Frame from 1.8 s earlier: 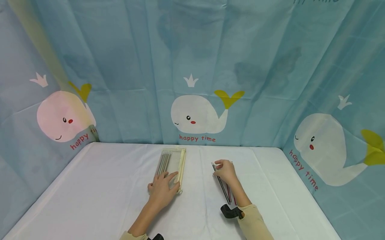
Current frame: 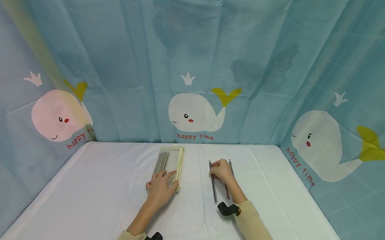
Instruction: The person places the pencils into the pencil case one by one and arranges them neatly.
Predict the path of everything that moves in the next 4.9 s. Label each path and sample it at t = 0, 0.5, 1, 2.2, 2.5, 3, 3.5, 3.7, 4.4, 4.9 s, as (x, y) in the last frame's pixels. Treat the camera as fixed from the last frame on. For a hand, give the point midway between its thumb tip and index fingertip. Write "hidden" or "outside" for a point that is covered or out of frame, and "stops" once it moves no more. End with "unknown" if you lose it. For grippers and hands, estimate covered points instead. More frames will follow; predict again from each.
dark blue striped pencil: (213, 181) (211, 181) (209, 180) (202, 177) (201, 178) (197, 176) (193, 174) (191, 174) (185, 171) (181, 169)
right hand: (207, 170) (207, 169) (205, 167) (198, 163) (196, 163) (193, 163) (189, 161) (187, 160) (182, 157) (180, 156)

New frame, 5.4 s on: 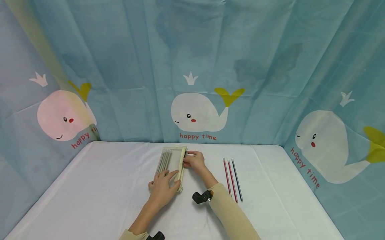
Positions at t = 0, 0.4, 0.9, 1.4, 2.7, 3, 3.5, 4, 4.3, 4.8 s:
dark blue striped pencil: (182, 167) (179, 167) (174, 167) (169, 167) stops
right hand: (180, 157) (178, 158) (177, 158) (179, 158) (204, 159) (210, 159) (217, 159) (222, 161) (220, 163) (218, 165)

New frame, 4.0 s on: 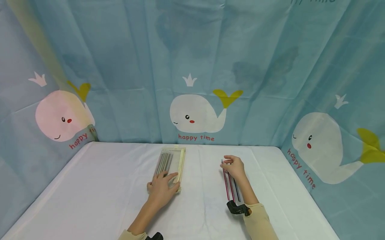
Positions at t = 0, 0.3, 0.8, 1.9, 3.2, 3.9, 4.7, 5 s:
red striped pencil: (226, 180) (225, 181) (224, 181) (223, 181) (217, 180) (214, 181) (210, 181) (208, 180)
right hand: (220, 162) (218, 163) (216, 166) (214, 170) (212, 169) (209, 168) (204, 168) (203, 166)

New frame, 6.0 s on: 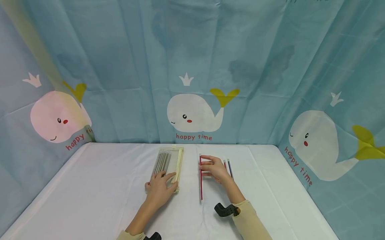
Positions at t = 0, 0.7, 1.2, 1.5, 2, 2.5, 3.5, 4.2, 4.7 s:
red striped pencil: (200, 178) (197, 179) (194, 178) (191, 177) (187, 174) (183, 172) (180, 171) (178, 172) hidden
right hand: (196, 163) (193, 164) (189, 164) (186, 163) (183, 161) (179, 160) (178, 157) (174, 158) (173, 158)

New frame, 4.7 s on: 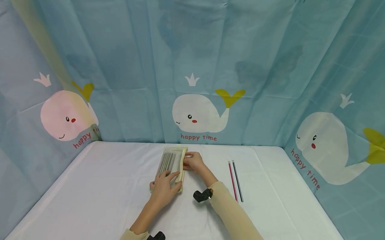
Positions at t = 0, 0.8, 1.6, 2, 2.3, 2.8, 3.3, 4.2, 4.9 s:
right hand: (178, 158) (184, 161) (199, 161) (208, 160) (213, 160) (221, 161) (226, 163) (221, 167) (220, 171)

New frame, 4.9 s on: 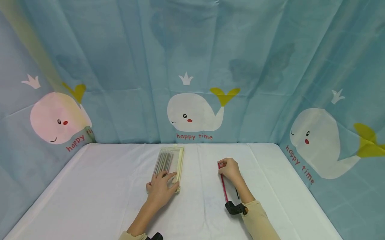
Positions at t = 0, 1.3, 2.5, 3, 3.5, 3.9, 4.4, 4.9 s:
red striped pencil: (223, 183) (219, 181) (215, 178) (212, 177) (206, 178) (202, 177) (196, 176) (192, 175)
right hand: (216, 169) (214, 167) (211, 162) (208, 161) (201, 163) (197, 162) (191, 162) (186, 161)

